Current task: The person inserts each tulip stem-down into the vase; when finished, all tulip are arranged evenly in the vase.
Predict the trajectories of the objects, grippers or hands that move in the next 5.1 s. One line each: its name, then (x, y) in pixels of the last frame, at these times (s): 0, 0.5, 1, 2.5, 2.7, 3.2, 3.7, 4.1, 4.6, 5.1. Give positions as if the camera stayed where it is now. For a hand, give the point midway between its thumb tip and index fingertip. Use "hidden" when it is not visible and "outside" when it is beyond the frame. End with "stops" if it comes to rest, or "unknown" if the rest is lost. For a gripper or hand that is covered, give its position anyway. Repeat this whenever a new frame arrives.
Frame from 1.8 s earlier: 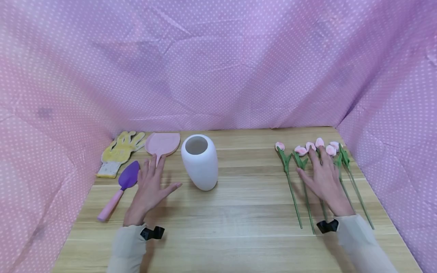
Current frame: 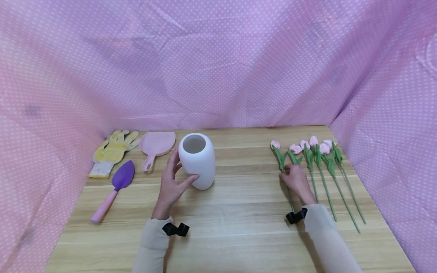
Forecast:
pink tulip with green stem: (282, 169) (282, 168) (284, 164) (292, 146) (294, 142) (303, 132) (309, 130) (313, 130) (314, 127) (304, 122)
right hand: (283, 174) (282, 171) (284, 169) (287, 149) (289, 143) (297, 131) (305, 128) (310, 127) (311, 125) (300, 119)

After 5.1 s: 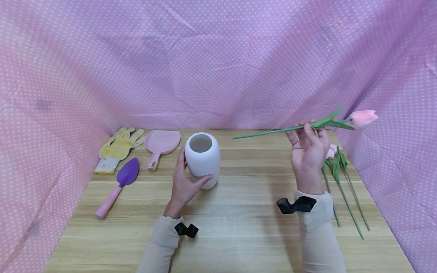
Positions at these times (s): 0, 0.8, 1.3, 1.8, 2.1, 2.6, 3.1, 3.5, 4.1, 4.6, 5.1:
pink tulip with green stem: (312, 125) (281, 122) (264, 123) (247, 123) (238, 124) (222, 130) (210, 142) stops
right hand: (308, 122) (277, 118) (259, 119) (241, 120) (232, 122) (213, 134) (210, 139) (215, 141) (234, 141) (260, 141) (288, 141)

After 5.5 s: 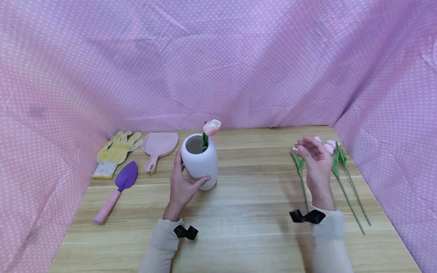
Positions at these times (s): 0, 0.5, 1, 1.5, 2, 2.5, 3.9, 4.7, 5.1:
pink tulip with green stem: (300, 171) (300, 171) (300, 171) (300, 171) (300, 171) (299, 170) (300, 166) (305, 158) (307, 154)
right hand: (302, 142) (313, 148) (309, 158) (305, 164) (302, 170) (298, 174) (300, 170) (304, 159) (305, 155)

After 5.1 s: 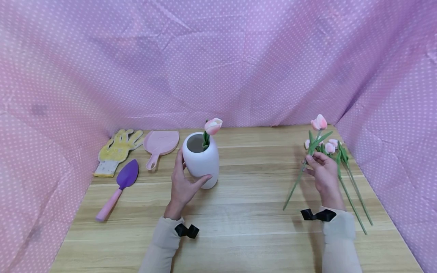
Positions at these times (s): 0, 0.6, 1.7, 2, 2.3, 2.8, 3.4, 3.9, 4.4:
pink tulip with green stem: (310, 153) (317, 144) (313, 118) (307, 112) (302, 104) (283, 99) (275, 95) (247, 93) (230, 96)
right hand: (307, 154) (316, 142) (310, 115) (304, 108) (298, 100) (279, 94) (269, 92) (240, 91) (223, 97)

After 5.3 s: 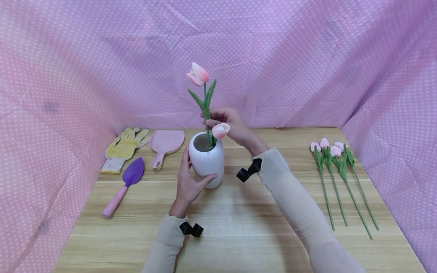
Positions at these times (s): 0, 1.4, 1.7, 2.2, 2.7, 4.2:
pink tulip with green stem: (206, 115) (198, 144) stops
right hand: (202, 121) (203, 129) (218, 124) (254, 122) (286, 125) (327, 165)

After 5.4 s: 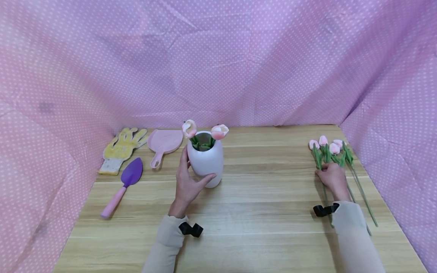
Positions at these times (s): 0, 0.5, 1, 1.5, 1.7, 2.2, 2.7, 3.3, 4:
pink tulip with green stem: (319, 166) (321, 165) (324, 161) (328, 158) (329, 157) (339, 150) (348, 151) (350, 153) (345, 143)

